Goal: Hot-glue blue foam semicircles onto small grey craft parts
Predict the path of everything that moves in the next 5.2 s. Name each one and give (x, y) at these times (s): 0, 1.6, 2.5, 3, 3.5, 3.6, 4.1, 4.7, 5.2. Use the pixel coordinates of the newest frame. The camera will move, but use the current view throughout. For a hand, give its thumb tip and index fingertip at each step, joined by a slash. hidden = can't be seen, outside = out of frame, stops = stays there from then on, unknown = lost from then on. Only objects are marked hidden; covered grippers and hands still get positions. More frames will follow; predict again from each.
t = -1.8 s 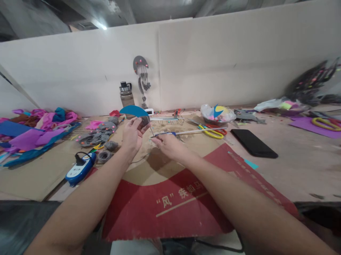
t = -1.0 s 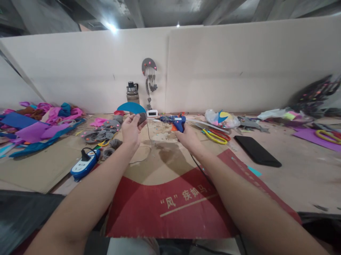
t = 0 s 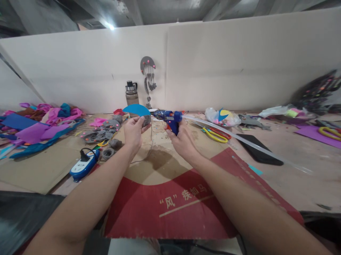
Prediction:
blue foam crescent with grey piece and string: (139, 111) (138, 109) (133, 111) (137, 116) (134, 109) (134, 109) (149, 112) (154, 113) (156, 114)
blue hot glue gun: (172, 119) (174, 117) (170, 117) (170, 117) (172, 116) (174, 117) (171, 136) stops
left hand: (145, 116)/(143, 118) (143, 114)/(140, 116) (139, 114)/(139, 115) (139, 114)/(139, 116) (139, 114)/(139, 116) (140, 115)/(138, 116) (151, 118)/(150, 117) (159, 119)/(157, 121) (160, 121)/(159, 122)
right hand: (169, 129)/(169, 119) (170, 126)/(169, 117) (165, 130)/(165, 125) (165, 130)/(165, 126) (167, 128)/(168, 124) (169, 126)/(170, 124) (167, 129)/(170, 130) (167, 122)/(170, 126) (169, 121)/(172, 125)

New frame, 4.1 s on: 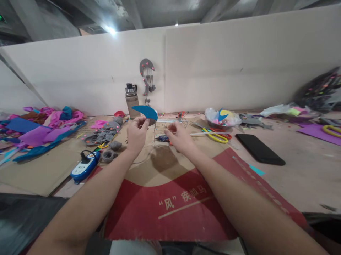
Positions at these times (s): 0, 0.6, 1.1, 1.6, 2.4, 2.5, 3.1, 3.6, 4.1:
blue foam crescent with grey piece and string: (148, 113) (152, 115) (154, 115) (159, 119) (170, 120) (169, 120) (168, 121) (151, 113) (146, 111)
left hand: (150, 120)/(149, 119) (158, 121)/(156, 122) (159, 122)/(157, 123) (163, 124)/(161, 125) (160, 124)/(159, 126) (160, 124)/(159, 126) (160, 124)/(157, 126) (143, 116)/(140, 118) (138, 115)/(136, 117)
right hand: (165, 131)/(169, 131) (166, 124)/(168, 127) (168, 123)/(170, 126) (164, 125)/(167, 130) (165, 126)/(163, 127) (165, 126)/(163, 127) (164, 127)/(163, 130) (161, 133)/(162, 140) (172, 146)/(174, 146)

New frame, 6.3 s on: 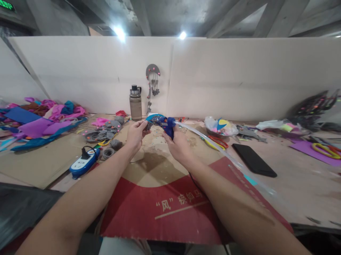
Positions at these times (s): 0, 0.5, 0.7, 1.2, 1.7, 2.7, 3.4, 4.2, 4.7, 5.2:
left hand: (149, 121)/(149, 122) (150, 121)/(150, 122) (150, 121)/(149, 122) (148, 120)/(148, 121) (149, 120)/(149, 122) (147, 119)/(146, 120) (141, 116)/(140, 118) (146, 118)/(146, 119) (150, 120)/(150, 121) (141, 116)/(141, 117)

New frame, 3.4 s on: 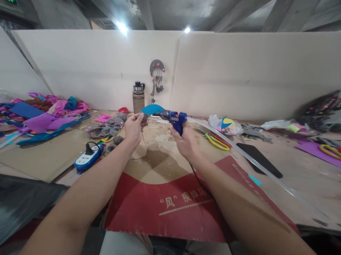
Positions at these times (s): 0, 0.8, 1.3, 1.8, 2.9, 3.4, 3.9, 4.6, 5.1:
blue foam crescent with grey piece and string: (151, 110) (156, 111) (159, 113) (153, 110) (172, 119) (172, 119) stops
blue hot glue gun: (175, 119) (173, 121) (174, 122) (175, 123) (172, 136) stops
left hand: (145, 112)/(144, 114) (150, 114)/(150, 116) (154, 116)/(154, 117) (145, 112)/(145, 113) (165, 121)/(164, 120) (163, 120)/(163, 122) (163, 119)/(163, 123) (161, 120)/(162, 123) (163, 122)/(162, 124)
right hand: (173, 128)/(173, 120) (170, 130)/(170, 122) (169, 130)/(169, 122) (171, 131)/(171, 128) stops

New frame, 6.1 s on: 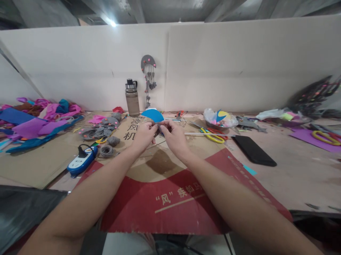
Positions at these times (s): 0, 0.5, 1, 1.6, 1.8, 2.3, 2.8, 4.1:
blue foam crescent with grey piece and string: (154, 115) (156, 117) (158, 118) (153, 117) (149, 117) (154, 119) hidden (146, 119)
left hand: (160, 125)/(158, 131) (162, 126)/(160, 131) (163, 125)/(161, 128) (158, 122)/(156, 126) (154, 121)/(152, 125) (159, 124)/(158, 127) unknown
right hand: (162, 125)/(159, 125) (165, 124)/(164, 125) (166, 124)/(167, 128) (161, 126)/(168, 118) (161, 128)/(163, 126) (163, 127)/(164, 129) (153, 135)/(156, 141) (157, 129)/(159, 131)

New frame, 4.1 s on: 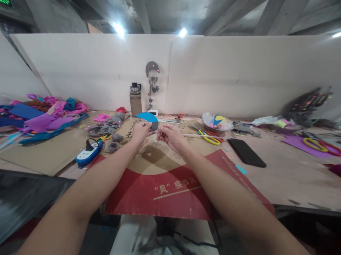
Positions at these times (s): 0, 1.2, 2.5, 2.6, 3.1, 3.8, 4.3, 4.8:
blue foam crescent with grey piece and string: (149, 118) (151, 120) (151, 119) (151, 119) (151, 119) (149, 116) (143, 111) (144, 112)
left hand: (153, 122)/(151, 125) (155, 123)/(153, 126) (154, 123)/(153, 127) (154, 123)/(153, 127) (154, 123)/(152, 126) (154, 120)/(152, 124) (146, 116)/(145, 118) (148, 117)/(147, 120)
right hand: (158, 128)/(160, 129) (162, 130)/(165, 129) (161, 132)/(164, 130) (161, 131)/(165, 129) (161, 136)/(163, 132) (164, 128)/(162, 134) (174, 123)/(176, 130) (170, 133)/(174, 133)

